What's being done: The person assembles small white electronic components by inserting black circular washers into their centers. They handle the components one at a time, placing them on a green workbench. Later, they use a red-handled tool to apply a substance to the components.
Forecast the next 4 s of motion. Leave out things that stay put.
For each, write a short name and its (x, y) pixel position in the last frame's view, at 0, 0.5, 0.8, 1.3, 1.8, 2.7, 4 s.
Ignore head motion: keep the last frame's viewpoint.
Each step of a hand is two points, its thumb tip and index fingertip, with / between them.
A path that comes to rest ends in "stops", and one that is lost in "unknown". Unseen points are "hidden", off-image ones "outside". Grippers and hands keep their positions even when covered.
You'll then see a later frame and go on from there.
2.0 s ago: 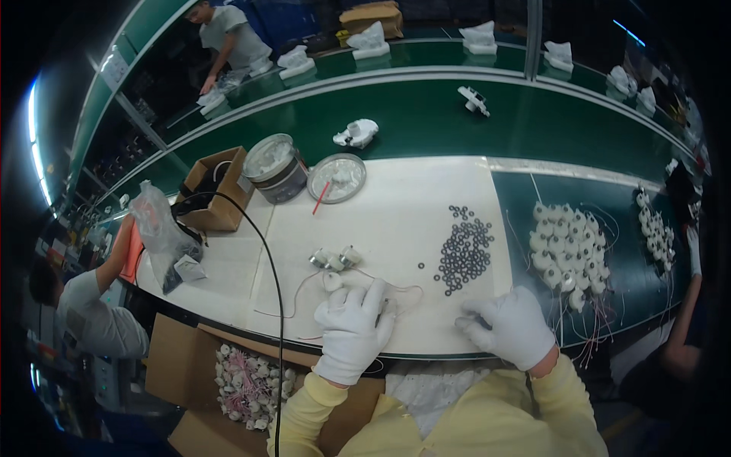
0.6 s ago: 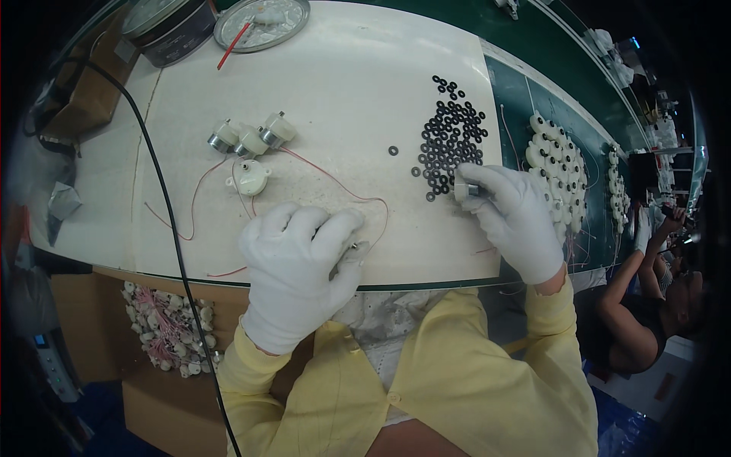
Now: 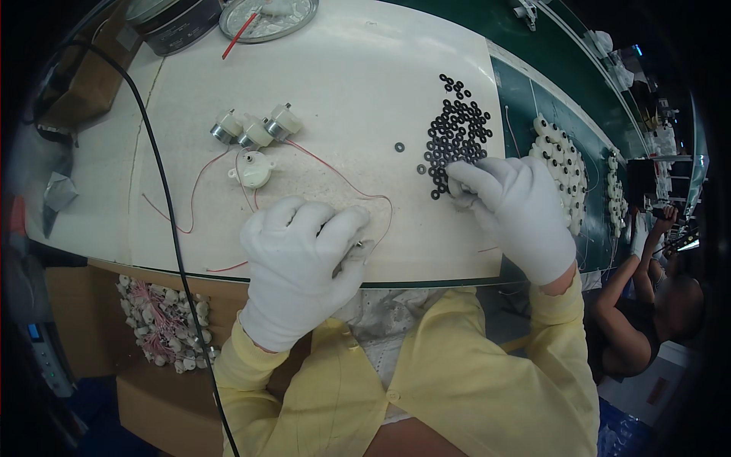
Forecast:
white geared motor with wires: (461, 190) (473, 218) (470, 218) (486, 217) (480, 234) (552, 241) hidden
white geared motor with wires: (353, 247) (352, 248) (352, 245) (345, 242) (330, 239) (320, 236) hidden
left hand: (348, 247)/(357, 220) (347, 248)/(358, 218) (346, 247)/(356, 218) (344, 242)/(352, 218) (329, 237)/(340, 217) (323, 230)/(334, 213) (467, 342)/(465, 333)
right hand: (474, 200)/(458, 177) (497, 225)/(477, 216) (489, 227)/(474, 214) (491, 268)/(487, 255) (470, 258)/(480, 223) (552, 250)/(562, 238) (572, 280)/(498, 220)

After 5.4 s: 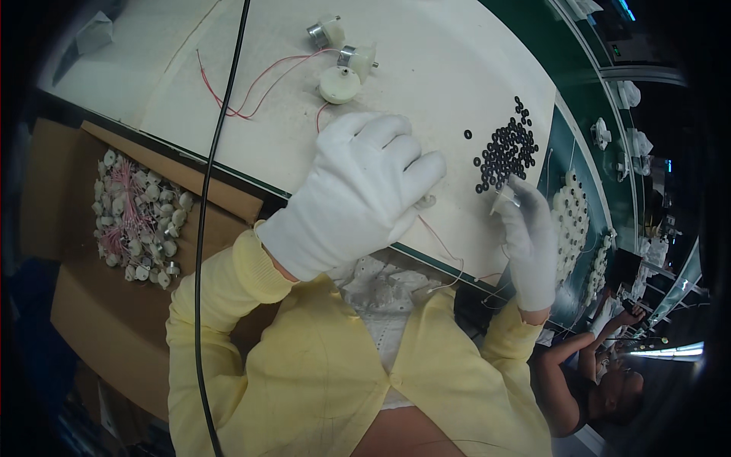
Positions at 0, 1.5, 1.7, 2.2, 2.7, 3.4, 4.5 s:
white geared motor with wires: (505, 203) (494, 220) (493, 221) (503, 221) (511, 228) (569, 306) (573, 267)
white geared motor with wires: (420, 202) (431, 203) (430, 203) (426, 202) (411, 189) (387, 179) (376, 177)
left hand: (410, 199)/(429, 168) (411, 199)/(425, 169) (411, 200)/(425, 168) (410, 201)/(430, 167) (394, 189)/(428, 156) (371, 180)/(408, 146) (363, 177)/(399, 143)
right hand: (503, 206)/(506, 181) (496, 230)/(494, 211) (494, 230)/(492, 211) (517, 208)/(513, 209) (491, 225)/(514, 213) (566, 303)/(581, 289) (566, 275)/(580, 247)

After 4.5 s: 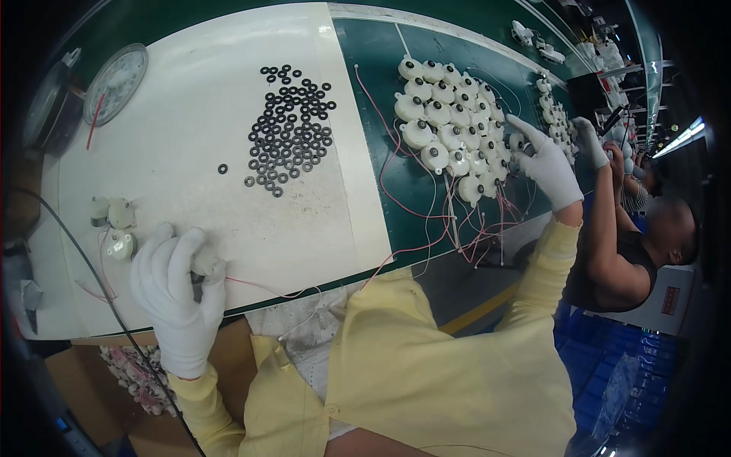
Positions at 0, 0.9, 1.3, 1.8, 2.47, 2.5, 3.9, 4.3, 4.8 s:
white geared motor with wires: (207, 263) hidden hidden (357, 185) (327, 183) (326, 183) (316, 194) (335, 187) (338, 183)
white geared motor with wires: (121, 214) (121, 214) (136, 202) hidden hidden hidden hidden hidden hidden
left hand: (205, 267)/(191, 232) (329, 256)/(304, 218) (150, 200)/(132, 187) (208, 231)/(182, 235) (240, 266)/(209, 262) (241, 267)/(211, 262) (246, 269)/(210, 264) (245, 258)/(211, 264) (235, 258)/(215, 258)
right hand: (518, 158)/(511, 117) (379, 177)/(302, 206) (444, 154)/(408, 241) (355, 167)/(354, 165) (334, 183)/(311, 161) (334, 181)/(309, 160) (336, 191)/(310, 191) (364, 198)/(325, 187) (328, 204)/(338, 164)

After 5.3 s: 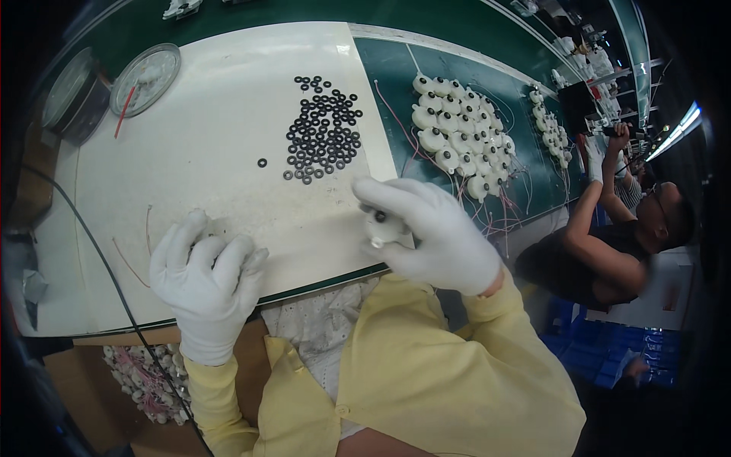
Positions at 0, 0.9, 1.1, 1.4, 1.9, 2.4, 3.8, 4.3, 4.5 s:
white geared motor with wires: (385, 225) (511, 134) hidden hidden hidden hidden hidden hidden hidden
white geared motor with wires: hidden hidden hidden hidden (354, 286) hidden (355, 180) (332, 176) (337, 188)
white geared motor with wires: (214, 232) (215, 230) (212, 232) (190, 245) (205, 234) (218, 226) stops
left hand: (245, 248)/(242, 246) (240, 251)/(241, 246) (242, 266)/(237, 258) (358, 369)/(320, 342) (262, 240)/(229, 209) (221, 224)/(205, 199) (228, 228)/(209, 208) stops
right hand: (376, 243)/(359, 190) (516, 148)/(502, 117) (527, 138)/(522, 110) (550, 211)/(500, 174) (381, 203)/(315, 256) (495, 239)/(410, 239) (354, 184)/(343, 162) (343, 179)/(318, 165) (350, 193)/(326, 181)

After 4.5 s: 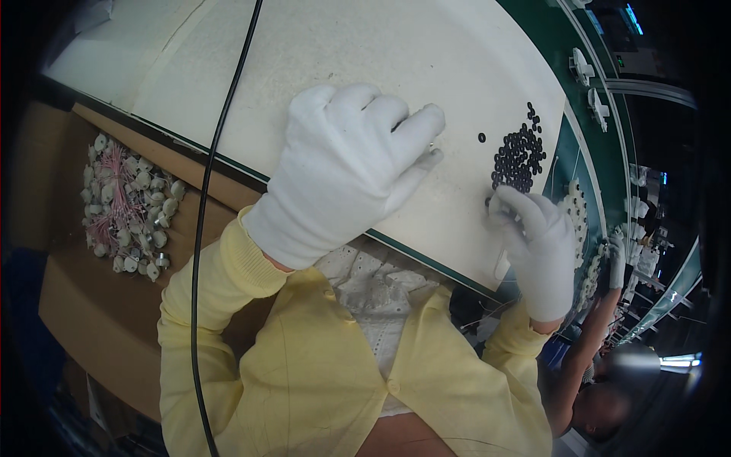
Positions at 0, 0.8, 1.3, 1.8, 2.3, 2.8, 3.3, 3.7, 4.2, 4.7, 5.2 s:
white geared motor with wires: (500, 206) (493, 222) (502, 221) (513, 232) (561, 322) (581, 242) hidden hidden hidden hidden hidden
white geared motor with wires: (424, 145) (422, 144) (419, 147) (408, 140) (385, 134) (384, 130) (387, 135) (451, 218) (492, 206) (588, 161) (577, 258)
left hand: (409, 150)/(424, 124) (403, 148)/(422, 117) (403, 147)/(424, 117) (397, 139)/(426, 115) (387, 137)/(419, 106) (379, 132)/(414, 101) (388, 146)/(414, 110) (444, 229)/(481, 172) (429, 219)/(509, 154) (416, 202)/(467, 130) (380, 156)/(413, 104)
right hand: (502, 216)/(502, 196) (494, 231)/(496, 215) (512, 222)/(507, 205) (505, 230)/(526, 210) (546, 332)/(560, 304) (579, 244)/(579, 229) (596, 249)/(598, 233) (620, 217)/(600, 167) (447, 219)/(422, 156) (587, 177)/(569, 118) (587, 242)/(545, 220)

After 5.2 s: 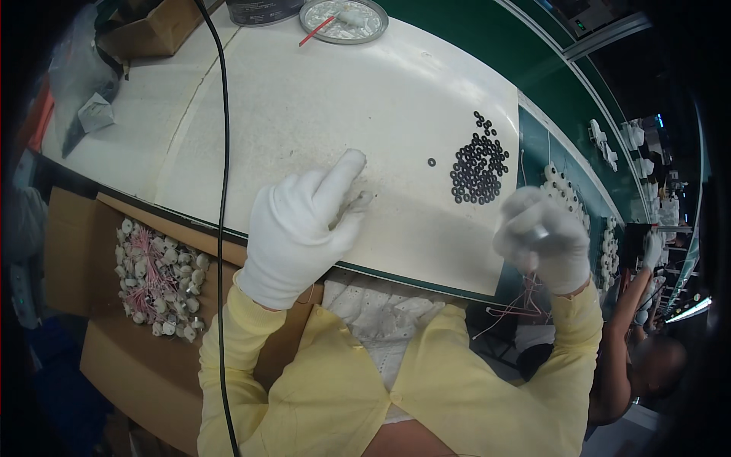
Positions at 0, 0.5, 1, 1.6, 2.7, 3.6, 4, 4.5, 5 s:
white geared motor with wires: (532, 235) (468, 233) (474, 237) (487, 204) (477, 231) (489, 222) (482, 228) (492, 223) (486, 248)
left hand: (349, 204)/(359, 156) (346, 203)/(357, 167) (348, 203)/(357, 171) (349, 204)/(359, 174) (347, 203)/(356, 176) (345, 198)/(356, 173) (342, 200)/(354, 173) (343, 201)/(355, 174) (330, 191)/(347, 168)
right hand: (547, 218)/(504, 214) (455, 240)/(462, 237) (467, 241)/(473, 223) (488, 214)/(484, 189) (492, 239)/(482, 232) (499, 237)/(487, 217) (498, 236)/(487, 226) (500, 239)/(490, 224) (472, 263)/(491, 235)

